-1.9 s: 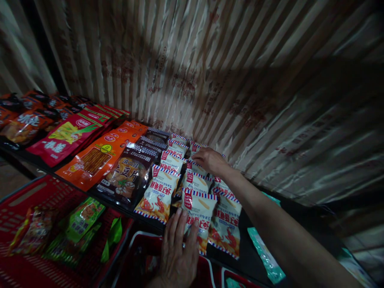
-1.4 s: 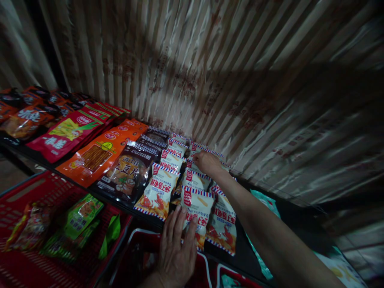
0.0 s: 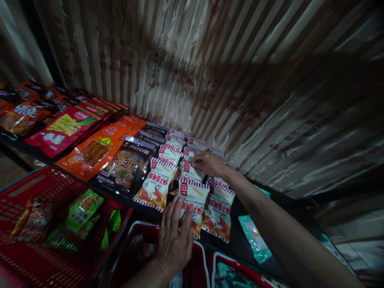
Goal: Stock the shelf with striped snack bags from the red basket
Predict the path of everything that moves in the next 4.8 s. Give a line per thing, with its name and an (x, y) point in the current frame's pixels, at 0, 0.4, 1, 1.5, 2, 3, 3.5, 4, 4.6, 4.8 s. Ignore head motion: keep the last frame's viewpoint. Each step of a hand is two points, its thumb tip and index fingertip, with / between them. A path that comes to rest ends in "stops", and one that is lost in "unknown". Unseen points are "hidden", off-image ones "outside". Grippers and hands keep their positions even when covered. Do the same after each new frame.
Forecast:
striped shrimp snack bag: (191, 206) (189, 202) (189, 195) (190, 196) (190, 196) (190, 196) (190, 196) (192, 194) (192, 190) (192, 189)
left hand: (185, 226)/(192, 208) (183, 220)/(190, 203) (183, 213)/(189, 196) (182, 213)/(191, 200) (184, 212)/(192, 198) (187, 212)/(196, 200) (191, 215)/(193, 200) (186, 211)/(192, 197) stops
right hand: (194, 164)/(193, 167) (194, 158)/(191, 160) (194, 160)/(193, 162) (197, 152)/(193, 152) (200, 150)/(197, 151) (197, 149)/(193, 148) (194, 157)/(193, 158) (202, 179)/(200, 179) (204, 177)/(203, 178) (203, 176)/(201, 173)

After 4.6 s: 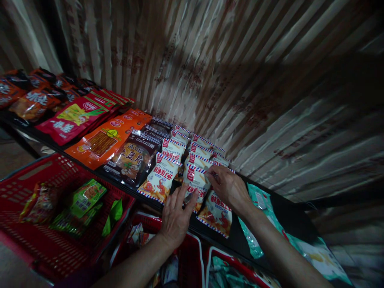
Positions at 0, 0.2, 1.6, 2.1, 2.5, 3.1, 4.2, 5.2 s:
striped shrimp snack bag: (195, 186) (195, 185) (192, 188) (194, 192) (196, 192) (198, 192) (196, 193) (194, 195)
left hand: (186, 202)/(196, 192) (185, 204)/(196, 194) (186, 211)/(192, 202) (185, 211)/(192, 202) (190, 212)/(194, 201) (194, 211)/(201, 198) (193, 211)/(203, 198) (160, 206)/(163, 189)
right hand: (208, 173)/(206, 175) (208, 172)/(205, 170) (194, 191)/(192, 174) (210, 205)/(221, 190) (211, 206)/(232, 196) (213, 202)/(225, 190) (209, 204)/(223, 192) (165, 193)/(167, 175)

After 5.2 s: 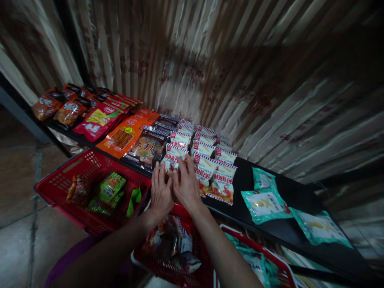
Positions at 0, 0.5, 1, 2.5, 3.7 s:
left hand: (173, 183)/(175, 169) (170, 177)/(168, 163) (171, 173)/(169, 159) (200, 243)/(211, 247) (230, 207)/(227, 188)
right hand: (177, 171)/(177, 158) (167, 165)/(172, 154) (170, 164)/(175, 153) (206, 274)/(199, 257) (249, 200)/(242, 190)

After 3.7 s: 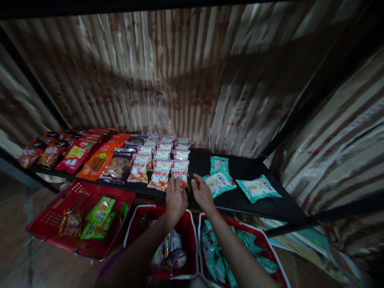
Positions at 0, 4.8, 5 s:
striped shrimp snack bag: hidden (180, 220) (193, 228)
left hand: (182, 191)/(178, 177) (173, 216)/(173, 216) (180, 224)/(179, 223)
right hand: (194, 181)/(192, 176) (197, 227)/(192, 233) (202, 223)/(198, 228)

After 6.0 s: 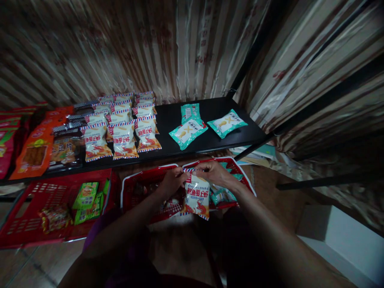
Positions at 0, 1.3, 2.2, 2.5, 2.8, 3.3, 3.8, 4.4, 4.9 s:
striped shrimp snack bag: (197, 194) (186, 155) (190, 151) (188, 152) (190, 157) (187, 154) (193, 156) (188, 170) (187, 170)
left hand: (190, 175)/(187, 180) (164, 139)/(163, 148) (187, 158)/(182, 157) (184, 158)/(178, 156) (186, 159)/(180, 161) (181, 161)/(176, 162) (186, 166)/(182, 165) (174, 154)/(176, 157) (173, 153)/(174, 157)
right hand: (193, 172)/(193, 175) (193, 175)/(195, 172) (191, 174)/(193, 173) (195, 170)/(197, 172) (193, 172)/(195, 171) (212, 164)/(207, 165) (214, 167)/(213, 167) (206, 173)/(205, 173) (207, 173)/(204, 173)

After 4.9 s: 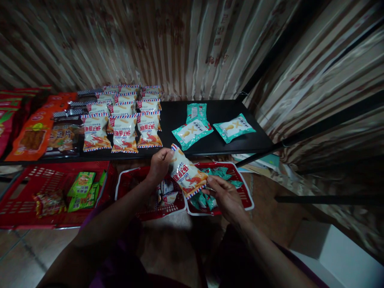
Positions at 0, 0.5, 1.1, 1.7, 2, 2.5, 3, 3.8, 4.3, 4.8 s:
striped shrimp snack bag: (187, 172) (188, 173) (190, 168) (195, 164) (196, 164) (195, 165) (179, 168) (192, 183) (195, 178) (190, 173)
left hand: (174, 152)/(175, 157) (175, 154)/(176, 158) (173, 154)/(171, 155) (177, 161)/(181, 156) (178, 159)/(182, 157) (184, 164)/(186, 155) (171, 154)/(181, 153) (192, 177)/(192, 169) (193, 176)/(194, 175) (187, 170)/(188, 172)
right hand: (208, 178)/(204, 177) (207, 178)/(202, 173) (204, 174)/(202, 167) (204, 178)/(202, 169) (208, 171)/(208, 167) (201, 181)/(200, 169) (182, 196)/(176, 181) (203, 165)/(201, 167) (207, 162)/(204, 164) (205, 162)/(201, 162)

